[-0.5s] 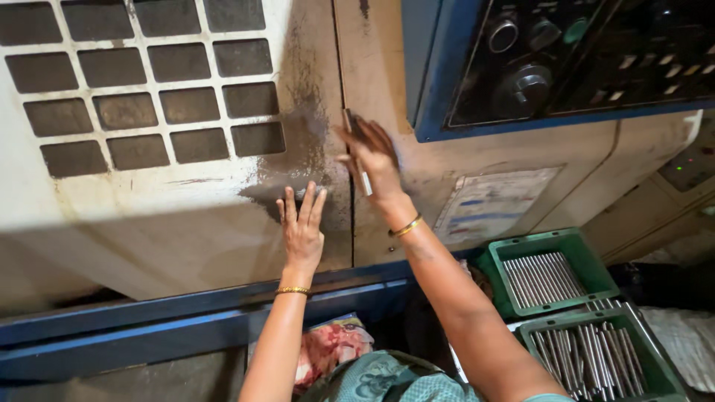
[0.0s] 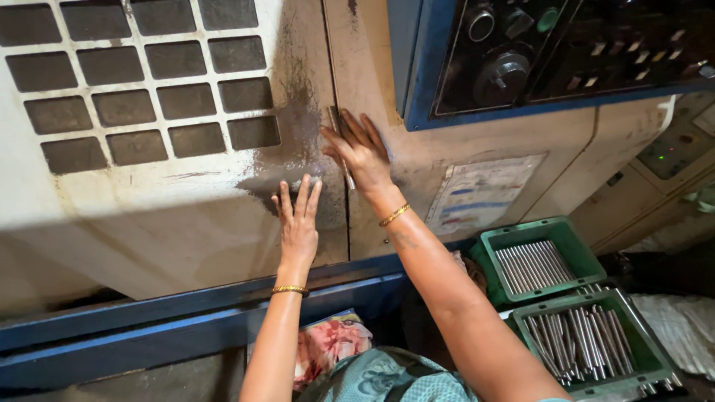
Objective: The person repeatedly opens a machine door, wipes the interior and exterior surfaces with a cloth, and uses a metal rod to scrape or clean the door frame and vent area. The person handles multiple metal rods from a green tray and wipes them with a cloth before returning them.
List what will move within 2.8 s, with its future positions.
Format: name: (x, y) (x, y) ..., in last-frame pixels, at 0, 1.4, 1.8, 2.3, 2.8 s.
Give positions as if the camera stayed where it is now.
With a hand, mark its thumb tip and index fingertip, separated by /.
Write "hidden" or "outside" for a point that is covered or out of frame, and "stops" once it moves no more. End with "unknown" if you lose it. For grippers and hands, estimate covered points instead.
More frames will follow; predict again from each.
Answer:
white sliding machine door with grid window: (197, 140) (5, 159) outside stops
beige sliding machine door with paper label: (449, 146) (426, 149) stops
short metal rod: (343, 151) (357, 150) (292, 152) (244, 163) (214, 156)
left hand: (300, 219)/(319, 182) (153, 242)/(158, 204) (138, 216)/(129, 183) (160, 132)/(110, 91) (158, 134)/(113, 97)
right hand: (326, 152)/(325, 127) (332, 140)/(338, 119) (276, 136)/(264, 117) (227, 121)/(214, 126) (211, 123)/(199, 121)

